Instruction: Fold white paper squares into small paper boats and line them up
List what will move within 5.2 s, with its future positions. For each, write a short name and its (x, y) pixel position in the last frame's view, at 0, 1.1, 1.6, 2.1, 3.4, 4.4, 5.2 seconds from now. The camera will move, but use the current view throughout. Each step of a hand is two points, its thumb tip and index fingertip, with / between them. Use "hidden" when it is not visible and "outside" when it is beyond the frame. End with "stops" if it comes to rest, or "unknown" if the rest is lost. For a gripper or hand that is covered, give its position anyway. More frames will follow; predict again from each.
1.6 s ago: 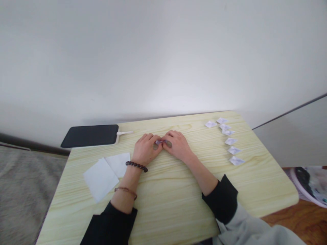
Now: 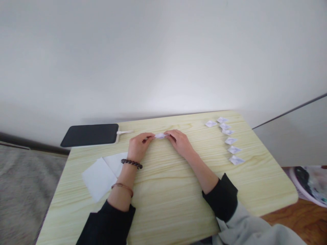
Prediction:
small white paper boat: (160, 135) (160, 137) (160, 138) (160, 137) (183, 133) (213, 133) (213, 133)
white paper square: (99, 180) (99, 180) (99, 180) (99, 180) (99, 180) (99, 180) (99, 192)
left hand: (153, 137)/(155, 137) (154, 137)/(156, 137) (156, 138)/(157, 139) (155, 138)/(155, 135) (164, 142)/(164, 136) (168, 145)/(166, 134) (117, 175)/(114, 155)
right hand: (166, 137)/(162, 136) (166, 135)/(163, 135) (165, 137)/(160, 138) (164, 137)/(163, 132) (189, 130)/(188, 130) (190, 133)/(188, 129) (166, 139)/(164, 133)

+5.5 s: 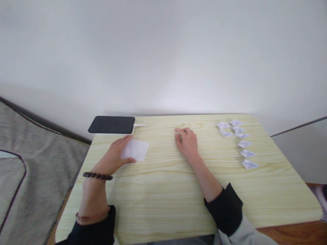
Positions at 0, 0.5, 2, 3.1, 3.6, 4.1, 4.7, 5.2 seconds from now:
white paper square: (116, 163) (115, 145) (160, 134) (161, 129) (167, 134) (172, 135) stops
left hand: (133, 158)/(133, 137) (121, 142)/(126, 137) (164, 131)/(152, 129) (165, 131)/(154, 122) (165, 130)/(163, 129) (163, 126)/(166, 131) (169, 135)/(167, 131) (169, 131)/(168, 132)
right hand: (177, 135)/(175, 130) (177, 135)/(175, 130) (171, 138)/(168, 137) (173, 136)/(171, 132) (174, 135)/(174, 132) stops

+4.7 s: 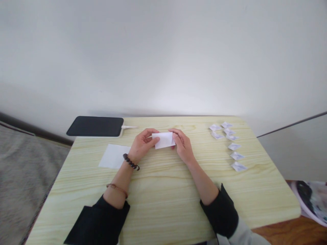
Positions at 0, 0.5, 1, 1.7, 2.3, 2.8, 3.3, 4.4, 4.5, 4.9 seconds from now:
left hand: (161, 139)/(159, 134) (160, 135)/(159, 135) (160, 135)/(159, 135) (160, 136)/(158, 134) (163, 139)/(162, 138) (163, 140)/(161, 139) (158, 135)/(156, 135) (161, 137)/(162, 139) (163, 139)/(163, 142) (161, 138)/(160, 141)
right hand: (173, 135)/(168, 132) (169, 136)/(167, 134) (169, 136)/(166, 134) (169, 136)/(166, 133) (165, 138)/(165, 139) (166, 139)/(167, 141) (174, 133)/(175, 138) (169, 138)/(168, 140) (167, 139)/(166, 141) (170, 138)/(166, 140)

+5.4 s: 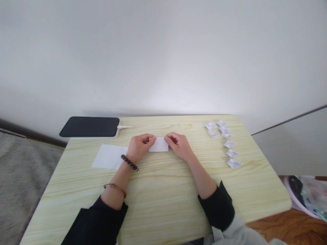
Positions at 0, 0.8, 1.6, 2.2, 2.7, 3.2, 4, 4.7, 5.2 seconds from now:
right hand: (165, 138)/(165, 142) (167, 137)/(166, 140) (165, 137)/(166, 137) (165, 139)/(160, 137) (164, 141)/(158, 140) (165, 141)/(159, 140) (165, 142)/(160, 141) (165, 141)/(163, 142) (167, 137)/(165, 137)

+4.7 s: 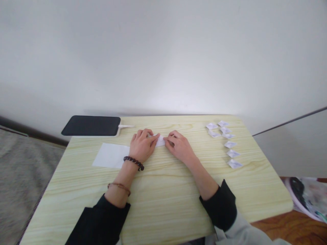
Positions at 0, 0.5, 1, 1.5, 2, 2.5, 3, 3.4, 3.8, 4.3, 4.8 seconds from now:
left hand: (157, 139)/(160, 136) (158, 139)/(157, 135) (158, 139)/(158, 136) (160, 139)/(160, 140) (156, 138)/(157, 140) (158, 138)/(157, 140) (160, 140)/(159, 142) stops
right hand: (166, 141)/(164, 142) (168, 136)/(166, 137) (164, 139)/(163, 139) (163, 141)/(161, 142) (165, 141)/(162, 143) (165, 143)/(163, 145) (164, 141)/(163, 146) (168, 138)/(167, 142) (164, 142)/(163, 146) (168, 138)/(167, 144) (168, 140)/(168, 147)

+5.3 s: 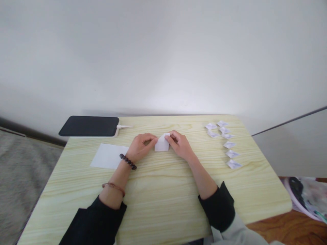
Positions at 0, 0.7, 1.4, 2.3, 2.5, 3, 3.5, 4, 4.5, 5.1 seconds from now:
white paper square: (162, 143) (159, 134) stops
left hand: (158, 139)/(159, 144) (154, 135)/(150, 133) (157, 137)/(154, 138) (161, 141)/(161, 136) (160, 140)/(156, 134) (163, 142)/(160, 142) (162, 142)/(160, 141) (163, 142)/(160, 141) (162, 142)/(161, 139) (162, 142)/(160, 138)
right hand: (166, 137)/(166, 140) (166, 144)/(160, 141) (162, 145)/(160, 146) (164, 141)/(162, 138) (164, 140)/(164, 142) (163, 138)/(164, 140) (163, 138)/(163, 139) (162, 138)/(164, 138) (162, 139)/(166, 133) (162, 142)/(166, 146)

